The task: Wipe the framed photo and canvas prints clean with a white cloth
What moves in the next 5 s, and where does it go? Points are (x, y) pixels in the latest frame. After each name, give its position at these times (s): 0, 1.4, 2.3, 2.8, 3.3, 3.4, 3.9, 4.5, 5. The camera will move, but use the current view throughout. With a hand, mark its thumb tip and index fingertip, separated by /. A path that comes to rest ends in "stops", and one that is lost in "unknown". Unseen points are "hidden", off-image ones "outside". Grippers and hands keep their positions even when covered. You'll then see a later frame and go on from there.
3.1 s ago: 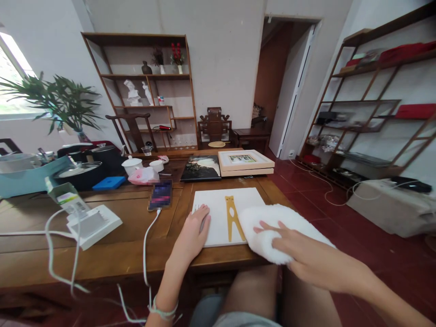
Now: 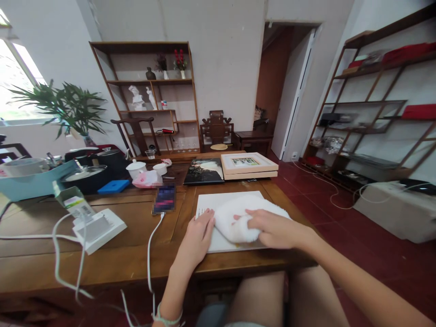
white fluffy cloth: hidden (282, 231) (271, 216) (259, 200) (270, 221) (281, 237) (262, 200) (252, 239) (250, 201)

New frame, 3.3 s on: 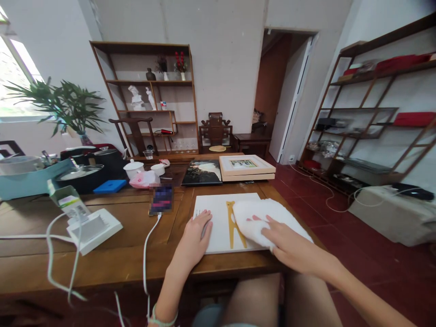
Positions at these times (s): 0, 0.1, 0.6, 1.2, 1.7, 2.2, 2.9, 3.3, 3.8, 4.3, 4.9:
white fluffy cloth: (267, 223) (277, 238) (259, 202) (249, 240) (247, 203) (253, 222) (239, 242) (247, 206) (211, 198) (258, 203) (261, 203)
left hand: (212, 224)/(216, 217) (212, 224)/(216, 217) (212, 224)/(215, 217) (211, 224)/(217, 217) (212, 223)/(216, 217) (211, 223)/(216, 217) (209, 219)/(209, 202) (212, 222)/(217, 217) stops
right hand: (279, 246)/(261, 244) (291, 267)/(266, 262) (254, 212)/(248, 208) (277, 275)/(253, 274) (246, 218)/(230, 212) (266, 248)/(246, 240) (248, 271)/(231, 276) (261, 224)/(248, 225) (214, 211)/(205, 212) (265, 219)/(249, 215) (266, 218)/(250, 213)

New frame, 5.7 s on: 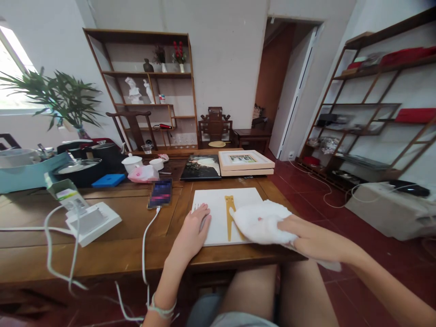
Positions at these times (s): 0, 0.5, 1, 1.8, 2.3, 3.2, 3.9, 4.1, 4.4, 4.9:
white fluffy cloth: (266, 223) (245, 194) (252, 224) (247, 232) (251, 190) (241, 200) (227, 188) (252, 189) (268, 213) (257, 196)
right hand: (292, 241)/(276, 243) (244, 210)/(229, 202) (258, 253)/(236, 244) (263, 258)/(242, 260) (247, 200)/(237, 198) (254, 213)/(243, 217) (230, 195)/(222, 198) (254, 196)/(244, 198) (284, 234)/(264, 234) (263, 207)/(251, 207)

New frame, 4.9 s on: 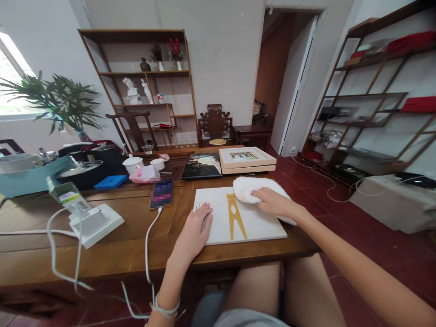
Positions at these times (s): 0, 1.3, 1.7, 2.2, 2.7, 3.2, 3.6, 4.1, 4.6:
white fluffy cloth: (260, 193) (248, 191) (252, 242) (241, 190) (245, 218) (241, 194) (231, 207) (242, 201) (205, 193)
left hand: (212, 217)/(215, 211) (212, 216)/(216, 211) (211, 216)/(217, 212) (212, 216)/(216, 211) (212, 216)/(218, 211) (212, 216)/(216, 209) (209, 212)/(207, 195) (213, 213)/(218, 210) (212, 214)/(218, 216)
right hand: (266, 204)/(254, 205) (245, 202)/(233, 200) (263, 280)/(237, 277) (236, 192)/(229, 193) (242, 246)/(226, 241) (245, 208)/(232, 207) (235, 230)/(221, 232) (253, 217)/(243, 220) (209, 205)/(203, 209)

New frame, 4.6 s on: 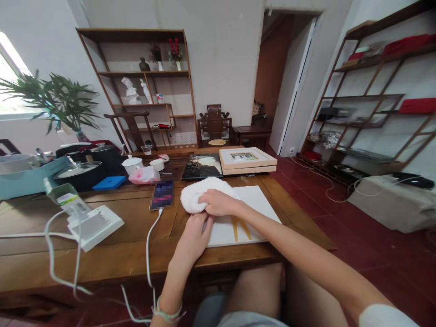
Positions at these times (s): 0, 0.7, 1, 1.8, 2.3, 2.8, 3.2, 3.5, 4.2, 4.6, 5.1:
white fluffy cloth: (206, 194) (251, 185) (272, 219) (255, 190) (274, 226) (254, 189) (268, 230) (266, 208) (267, 234) (257, 196) (255, 208)
right hand: (210, 206)/(204, 210) (252, 194)/(244, 197) (280, 236)/(263, 237) (250, 203)/(240, 199) (282, 253)/(271, 250) (250, 199)/(240, 199) (278, 257)/(265, 259) (257, 213)/(253, 210) (291, 263)/(269, 260) (253, 198)/(249, 196) (263, 231)/(246, 223)

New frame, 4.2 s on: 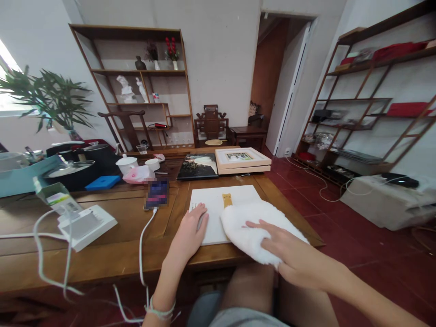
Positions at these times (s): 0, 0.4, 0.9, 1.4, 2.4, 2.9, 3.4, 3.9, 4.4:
white fluffy cloth: (260, 232) (251, 195) (249, 207) (245, 195) (240, 198) (239, 238) (228, 190) (232, 188) (270, 229)
left hand: (208, 216)/(211, 211) (208, 216)/(211, 211) (207, 217)/(211, 211) (204, 217)/(210, 211) (201, 217)/(208, 208) (203, 213)/(204, 198) (208, 214)/(213, 212) stops
right hand: (281, 259)/(261, 257) (246, 198)/(243, 195) (256, 230)/(240, 222) (244, 202)/(238, 200) (240, 215)/(223, 205) (252, 268)/(227, 272) (224, 199)/(213, 202) (232, 195)/(221, 197) (291, 255)/(268, 256)

